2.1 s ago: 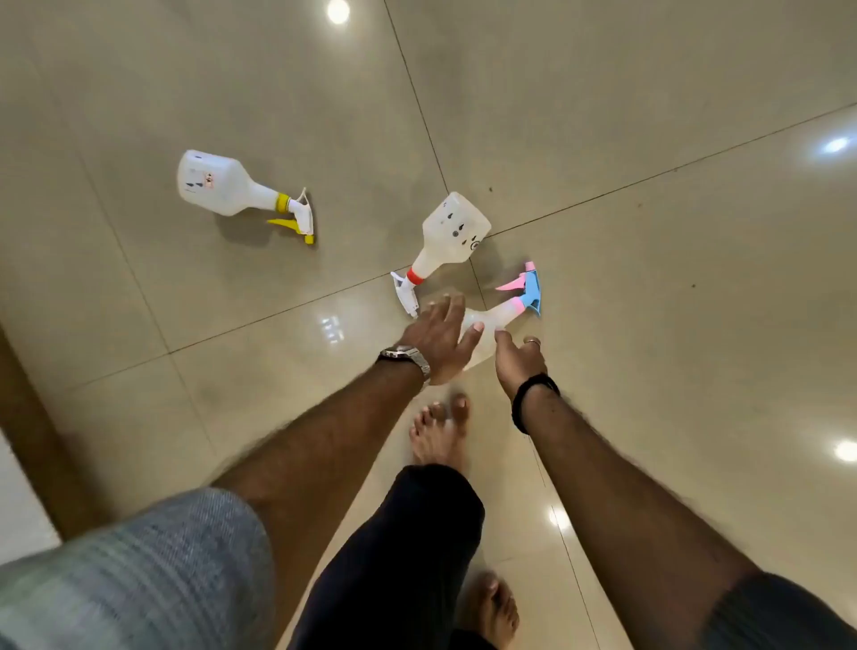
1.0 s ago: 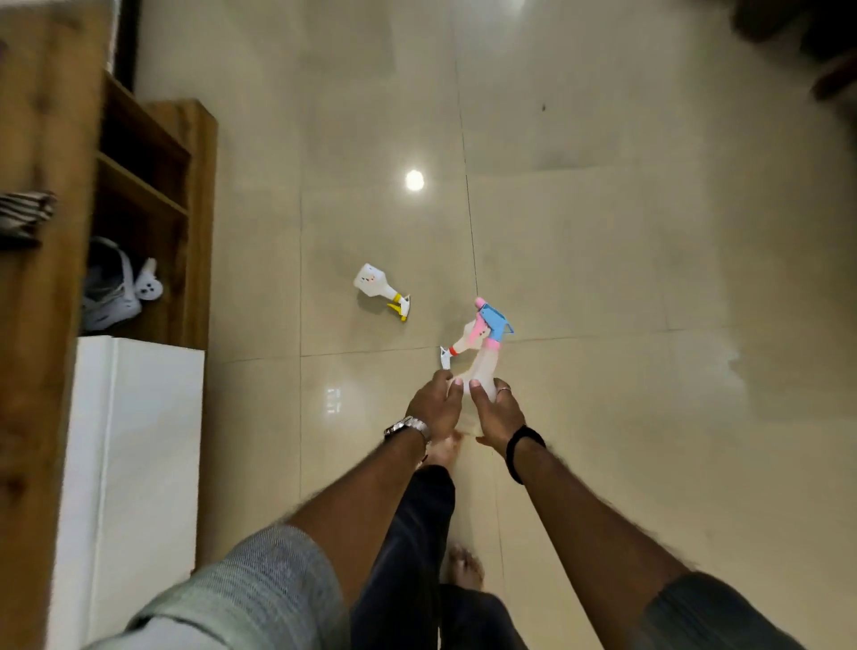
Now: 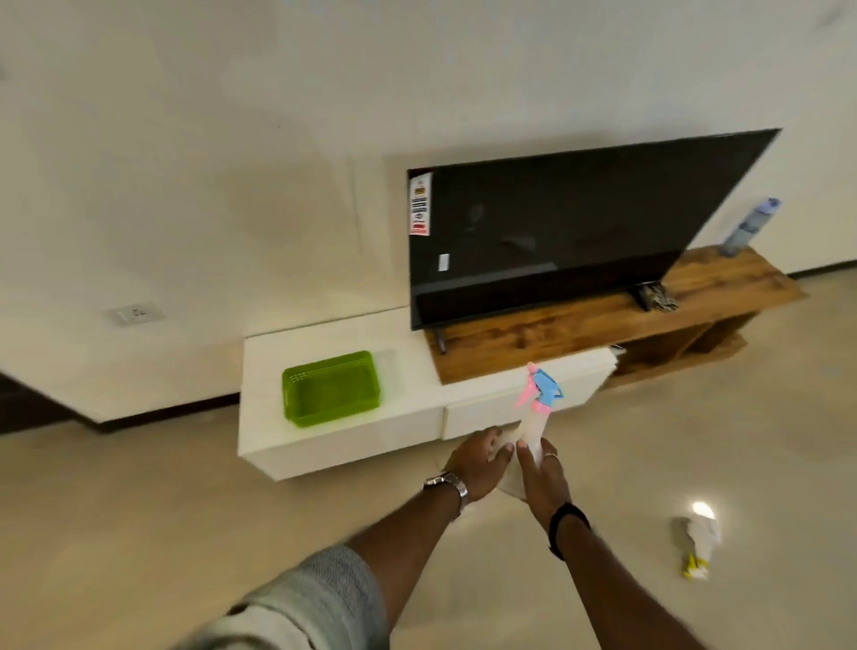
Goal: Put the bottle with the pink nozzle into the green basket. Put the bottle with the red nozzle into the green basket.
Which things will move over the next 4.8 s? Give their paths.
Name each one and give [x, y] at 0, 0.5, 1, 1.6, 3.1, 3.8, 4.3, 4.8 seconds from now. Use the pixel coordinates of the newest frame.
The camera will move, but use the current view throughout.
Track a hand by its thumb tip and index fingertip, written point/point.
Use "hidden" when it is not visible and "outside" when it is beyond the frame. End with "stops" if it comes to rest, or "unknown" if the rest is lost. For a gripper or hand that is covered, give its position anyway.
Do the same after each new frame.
spray bottle with pink and blue nozzle: [526, 437] [337, 379] [300, 375] [300, 382] hidden hidden hidden hidden
left hand: [506, 442]/[496, 429] [326, 397]/[322, 390] [291, 391]/[284, 377] [288, 400]/[280, 383] outside outside outside [724, 647]/outside
right hand: [513, 438]/[515, 434] [323, 382]/[343, 392] [297, 385]/[312, 379] [291, 390]/[315, 375] outside outside outside outside

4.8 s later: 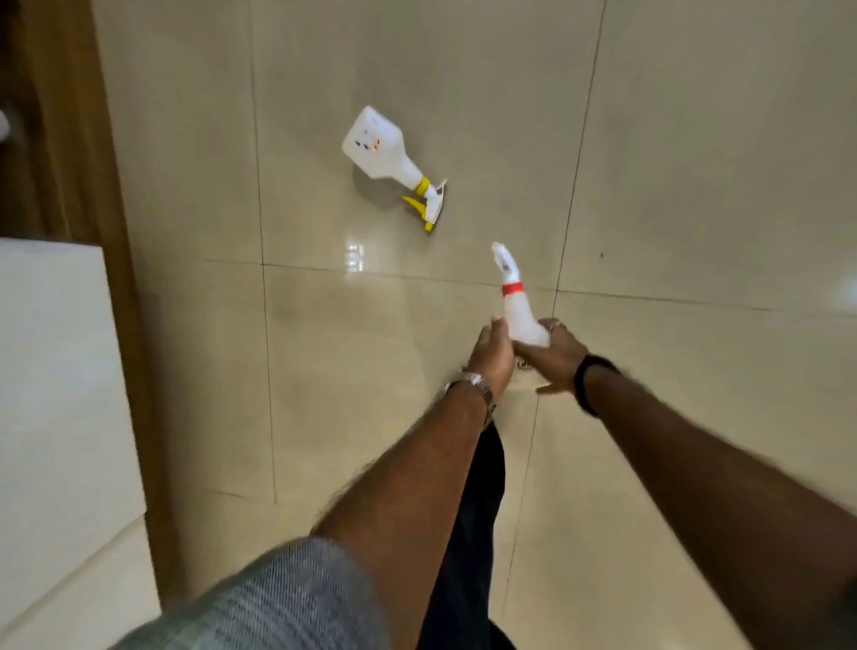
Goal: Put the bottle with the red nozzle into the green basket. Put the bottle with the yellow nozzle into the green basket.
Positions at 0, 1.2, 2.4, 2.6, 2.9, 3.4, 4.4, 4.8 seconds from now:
white spray bottle with red collar: [524, 326] hidden outside outside outside outside outside outside

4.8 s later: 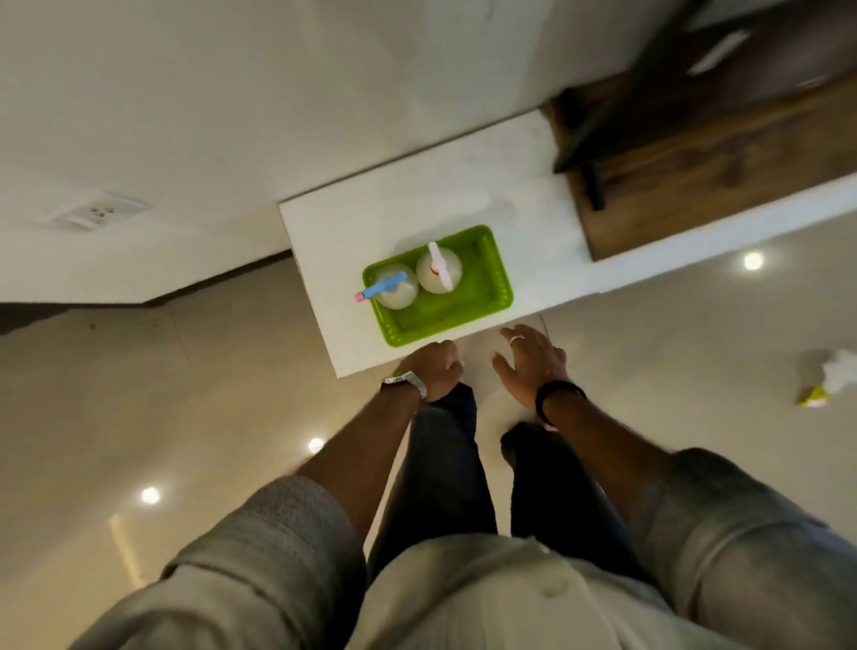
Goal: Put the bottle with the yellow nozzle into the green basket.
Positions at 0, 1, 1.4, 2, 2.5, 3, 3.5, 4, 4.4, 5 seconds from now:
white spray bottle with yellow nozzle: [836, 374] [836, 374] [836, 374] [836, 374] [836, 374] [836, 374] [836, 385] outside outside outside
left hand: [461, 365]/[453, 360] outside/[852, 558] outside outside outside outside outside outside outside outside
right hand: [500, 356]/[508, 332] outside outside outside outside outside [856, 382]/[856, 370] outside outside outside

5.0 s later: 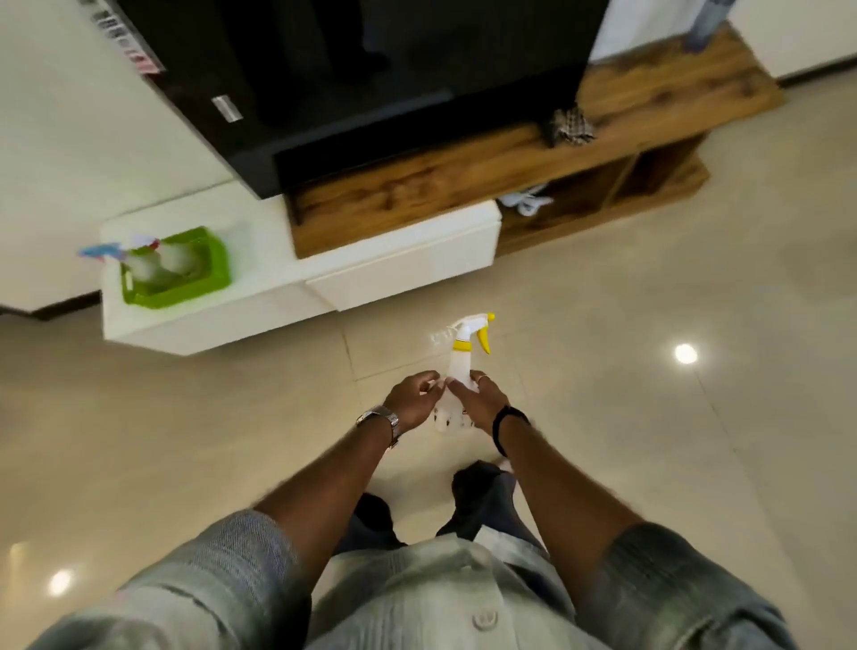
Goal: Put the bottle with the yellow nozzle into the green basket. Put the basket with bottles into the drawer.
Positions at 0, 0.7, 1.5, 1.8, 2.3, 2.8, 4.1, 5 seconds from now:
white spray bottle with yellow nozzle: [457, 381] [166, 413] [53, 282] [63, 252] [112, 235] [152, 257] [166, 277] [166, 277]
left hand: [437, 382]/[438, 385] [126, 426]/[143, 416] [18, 290]/[35, 284] [23, 254]/[39, 242] [93, 264]/[93, 239] [142, 300]/[138, 279] [96, 328]/[108, 328] [145, 356]/[154, 340]
right hand: [439, 378]/[452, 377] [124, 419]/[171, 399] outside/[63, 277] [23, 240]/[62, 241] [88, 241]/[108, 240] [138, 258]/[154, 244] [193, 303]/[195, 300] [217, 334]/[236, 318]

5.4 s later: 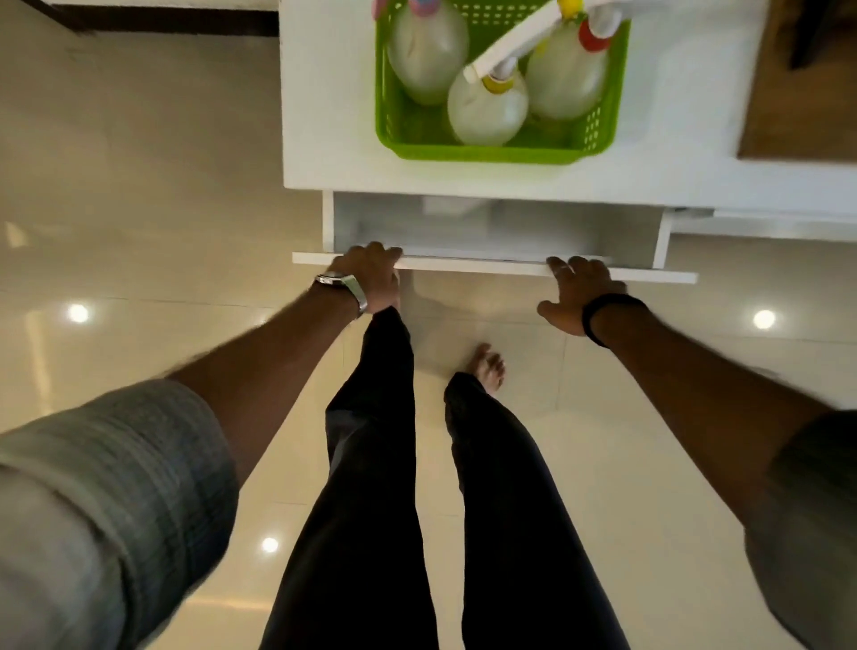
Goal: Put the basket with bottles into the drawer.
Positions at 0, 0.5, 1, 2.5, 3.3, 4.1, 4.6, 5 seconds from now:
spray bottle with pink and blue nozzle: [427, 43] [427, 43] [427, 43] [414, 71] [391, 301] [382, 315] stops
white spray bottle with red collar: [569, 70] [569, 70] [569, 70] [567, 111] [484, 317] [463, 332] stops
white spray bottle with yellow nozzle: [490, 99] [490, 99] [490, 99] [482, 146] [434, 335] [420, 348] stops
green plastic basket: [501, 80] [501, 80] [501, 80] [490, 122] [440, 321] [426, 331] stops
white drawer: [495, 239] [490, 277] [487, 311] stops
left hand: [393, 272]/[397, 252] [391, 356]/[393, 345] [395, 398]/[390, 404] [351, 46]/[397, 79] [358, 297]/[391, 305] [366, 319]/[378, 326] [379, 385]/[388, 392] [367, 396]/[401, 407]
right hand: [541, 307]/[554, 261] [533, 395]/[542, 351] [531, 444]/[537, 408] [624, 61]/[593, 78] [521, 288]/[505, 299] [523, 315]/[486, 320] [525, 382]/[505, 394] [568, 399]/[535, 410]

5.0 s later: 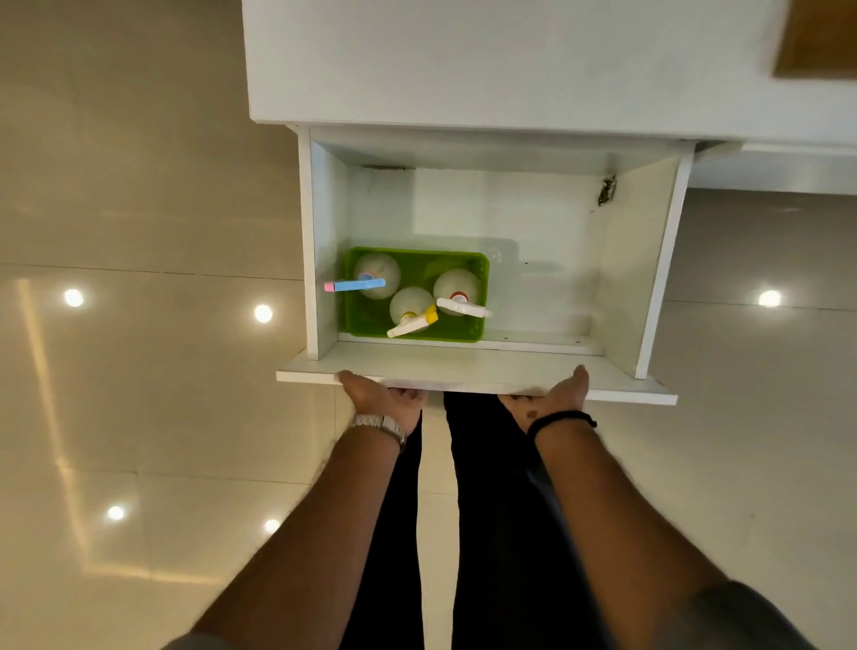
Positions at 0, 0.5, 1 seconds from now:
spray bottle with pink and blue nozzle: [375, 277] [375, 208] hidden
white spray bottle with red collar: [458, 293] [462, 227] hidden
white spray bottle with yellow nozzle: [411, 311] [415, 244] [419, 148]
green plastic basket: [415, 295] [418, 229] [413, 155]
white drawer: [485, 268] [490, 234] [497, 166]
left hand: [349, 358]/[389, 373] [343, 255]/[381, 280] [326, 122]/[390, 168]
right hand: [572, 363]/[535, 377] [597, 278]/[561, 309] [625, 148]/[571, 183]

